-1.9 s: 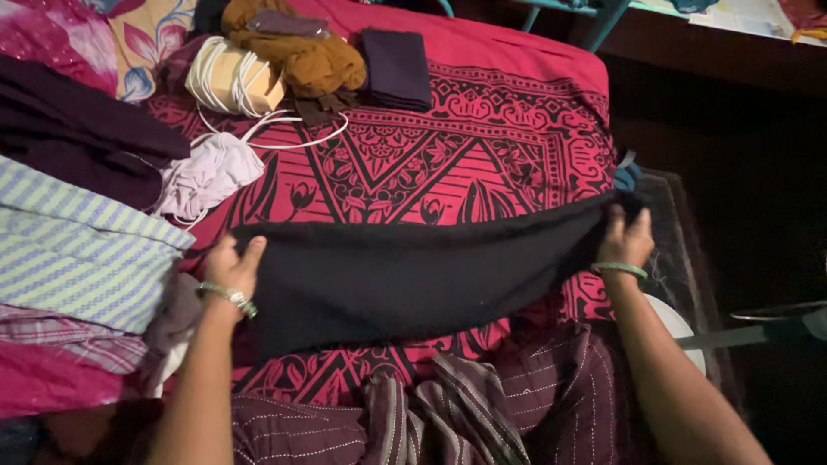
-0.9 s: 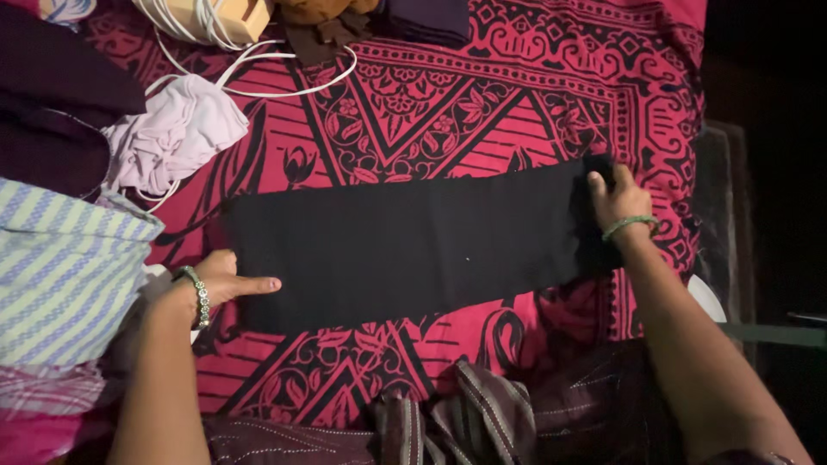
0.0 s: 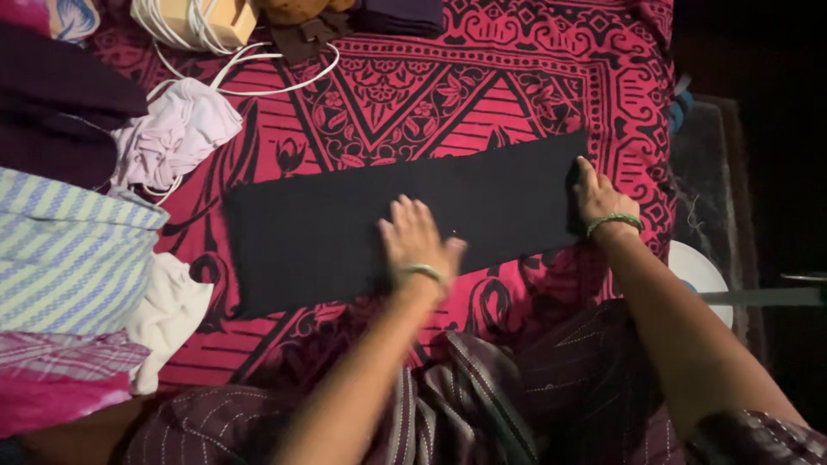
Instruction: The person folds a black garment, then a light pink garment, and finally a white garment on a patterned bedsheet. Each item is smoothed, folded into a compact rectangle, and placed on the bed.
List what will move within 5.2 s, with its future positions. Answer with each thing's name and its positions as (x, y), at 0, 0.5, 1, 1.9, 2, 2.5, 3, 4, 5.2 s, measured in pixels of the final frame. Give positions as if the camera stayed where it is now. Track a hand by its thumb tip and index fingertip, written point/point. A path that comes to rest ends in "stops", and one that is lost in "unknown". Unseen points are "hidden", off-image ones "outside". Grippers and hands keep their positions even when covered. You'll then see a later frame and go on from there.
black garment: (403, 226) (405, 225) (415, 221) (397, 213) (386, 225) (335, 237) (322, 238) (332, 231) (380, 230)
left hand: (461, 238)/(420, 197) (360, 240)/(344, 205) (433, 235)/(417, 191) (315, 290)/(295, 239) (265, 271)/(220, 232) (237, 246)/(195, 200) (244, 236)/(214, 201) (297, 250)/(270, 206) (339, 258)/(308, 197)
right hand: (575, 188)/(584, 159) (573, 189)/(581, 153) (575, 186)/(586, 152) (546, 177)/(550, 171) (526, 174)/(528, 174) (255, 246)/(260, 211) (317, 252)/(313, 233) (409, 201)/(410, 170) (391, 204)/(417, 164)

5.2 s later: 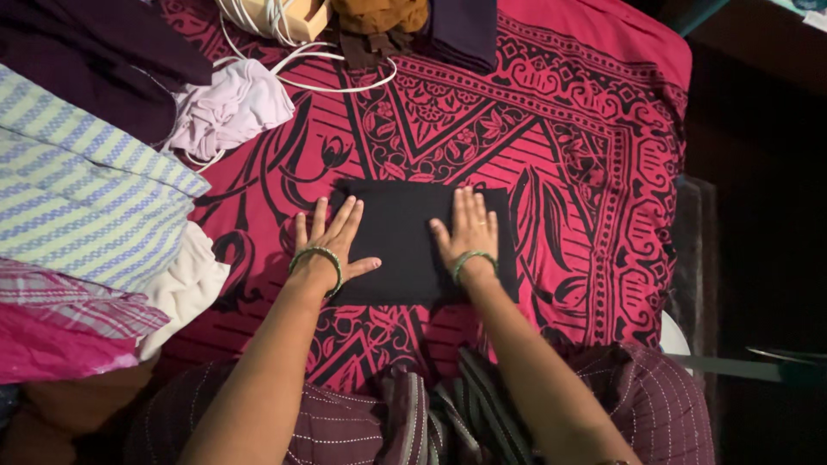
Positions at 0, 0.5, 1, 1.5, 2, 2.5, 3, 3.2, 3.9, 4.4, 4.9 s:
black garment: (420, 243) (427, 248) (428, 251) (430, 248) (426, 250) (416, 248) (420, 242) (420, 242) (423, 239) (416, 249) (463, 246)
left hand: (378, 264)/(358, 200) (412, 259)/(410, 236) (396, 223)/(378, 181) (439, 256)/(442, 218) (395, 224)/(381, 184) (364, 237)/(350, 190) (365, 306)/(406, 264) (362, 282)/(396, 250) (337, 276)/(359, 251) (411, 302)/(414, 253) (373, 268)/(370, 244)
right hand: (434, 220)/(463, 187) (468, 240)/(494, 211) (470, 240)/(494, 209) (470, 239)/(494, 210) (467, 239)/(492, 210) (459, 243)/(492, 207) (512, 258)/(491, 238) (496, 268)/(492, 259) (515, 274)/(495, 249) (515, 274)/(491, 252) (555, 239)/(550, 228)

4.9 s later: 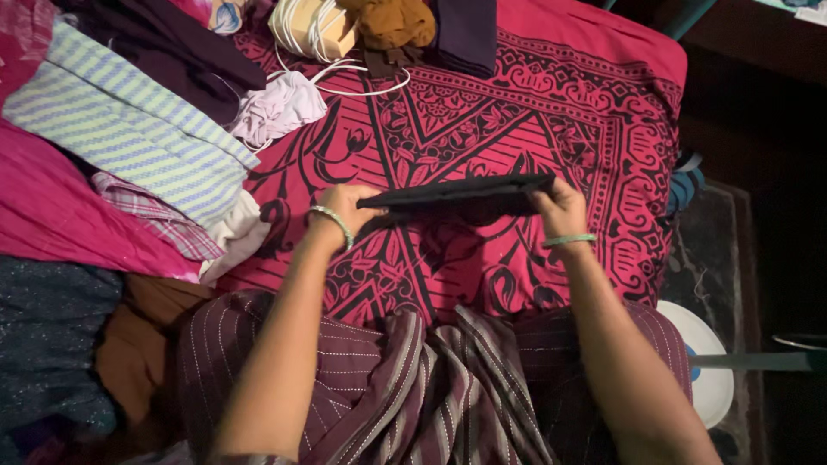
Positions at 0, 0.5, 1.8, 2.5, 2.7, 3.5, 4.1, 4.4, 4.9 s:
black garment: (455, 196) (437, 259) (435, 241) (434, 238) (433, 244) (405, 248) (400, 247) (394, 260) (468, 185)
left hand: (383, 213)/(381, 196) (382, 228)/(373, 220) (433, 261)/(413, 216) (416, 275)/(394, 203) (402, 259)/(379, 192) (326, 198)/(319, 184) (346, 196)/(337, 183) (348, 210)/(345, 206) (353, 186)/(359, 181)
right hand: (533, 191)/(527, 181) (497, 212)/(507, 203) (432, 251)/(440, 212) (491, 215)/(508, 187) (507, 227)/(520, 219) (393, 258)/(397, 215) (437, 261)/(459, 233) (416, 288)/(425, 269) (506, 185)/(507, 192)

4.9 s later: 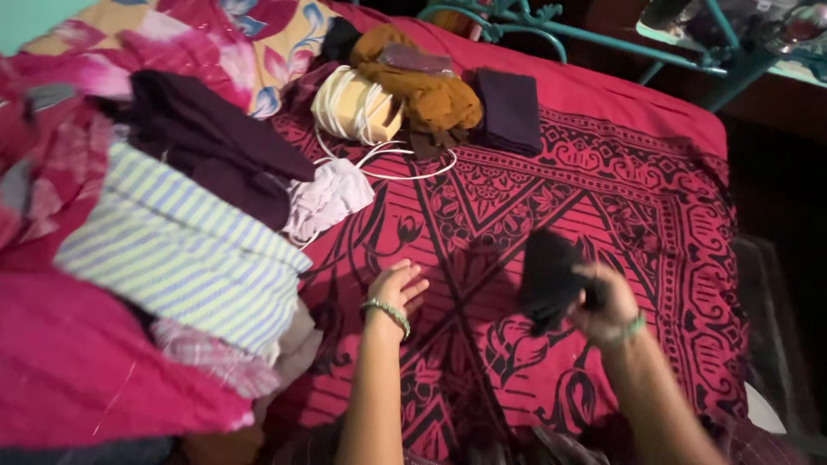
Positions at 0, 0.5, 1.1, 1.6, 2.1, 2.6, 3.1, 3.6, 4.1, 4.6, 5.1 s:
black garment: (552, 278) (509, 69) (508, 103) stops
left hand: (407, 269)/(409, 260) (404, 267)/(409, 259) (399, 259)/(405, 254) (381, 243)/(407, 235) (204, 257)/(224, 213) (446, 242)/(464, 262) (539, 310)/(563, 287) (403, 230)/(384, 222) (373, 225)/(378, 218) (376, 224)/(378, 217) (365, 225)/(370, 217)
right hand: (580, 267)/(582, 275) (546, 89)/(541, 89) (528, 194)/(530, 191) (421, 285)/(397, 289) (377, 328)/(360, 338) (526, 220)/(532, 197) (544, 111)/(545, 104) (426, 264)/(436, 228) (414, 254)/(424, 225) (413, 249)/(421, 220) (401, 254)/(417, 219)

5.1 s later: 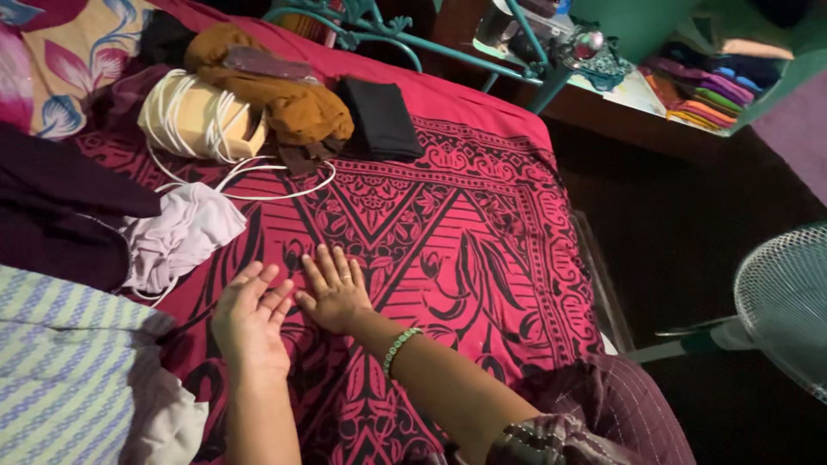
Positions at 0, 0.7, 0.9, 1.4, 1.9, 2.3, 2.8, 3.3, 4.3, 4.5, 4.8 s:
light pink camisole: (181, 235) (181, 235) (181, 235) (181, 235) (181, 235) (181, 235) (181, 248) (343, 315) (546, 422) outside (511, 420)
left hand: (254, 279)/(256, 265) (253, 280)/(256, 267) (247, 281)/(250, 267) (198, 298)/(198, 284) (191, 305)/(200, 291) (197, 306)/(205, 292) (205, 306)/(212, 292) (211, 295)/(221, 282) (490, 379)/(505, 363) (486, 377)/(493, 374) (469, 358)/(461, 346)
right hand: (296, 295)/(307, 253) (299, 296)/(309, 255) (298, 295)/(309, 255) (305, 300)/(313, 259) (304, 305)/(309, 269) (239, 261)/(246, 212) (219, 253)/(226, 241) (411, 314)/(405, 306) (566, 408)/(563, 341) (544, 436)/(524, 360) (523, 363)/(504, 357)

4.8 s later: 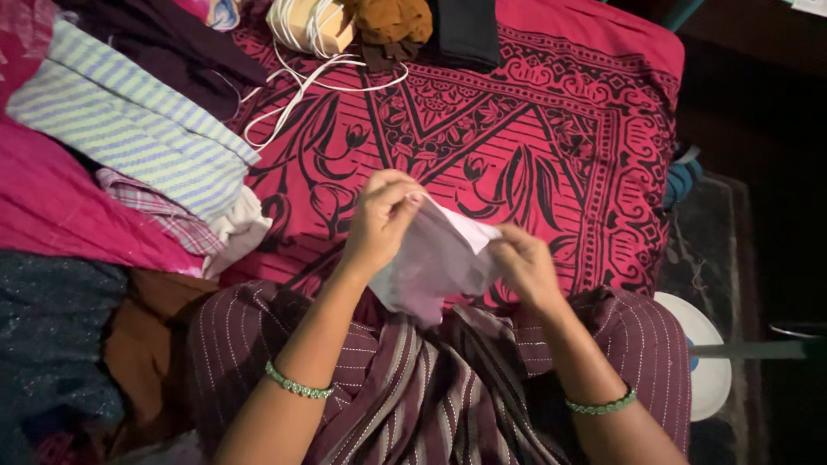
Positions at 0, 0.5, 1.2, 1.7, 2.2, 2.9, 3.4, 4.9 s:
light pink camisole: (437, 256) (444, 250) (467, 267) (471, 216) (430, 207) (391, 217) (413, 211) (431, 203)
left hand: (417, 199)/(420, 195) (380, 191)/(401, 193) (456, 273)/(459, 256) (323, 186)/(322, 174) (308, 175)/(302, 164) (302, 194)/(318, 197) (299, 204)/(318, 200) (296, 175)/(306, 170)
right hand: (491, 245)/(478, 237) (539, 210)/(529, 208) (574, 198)/(570, 188) (651, 188)/(646, 183) (652, 148)/(661, 144) (431, 186)/(441, 192) (537, 182)/(534, 180) (579, 185)/(564, 181)

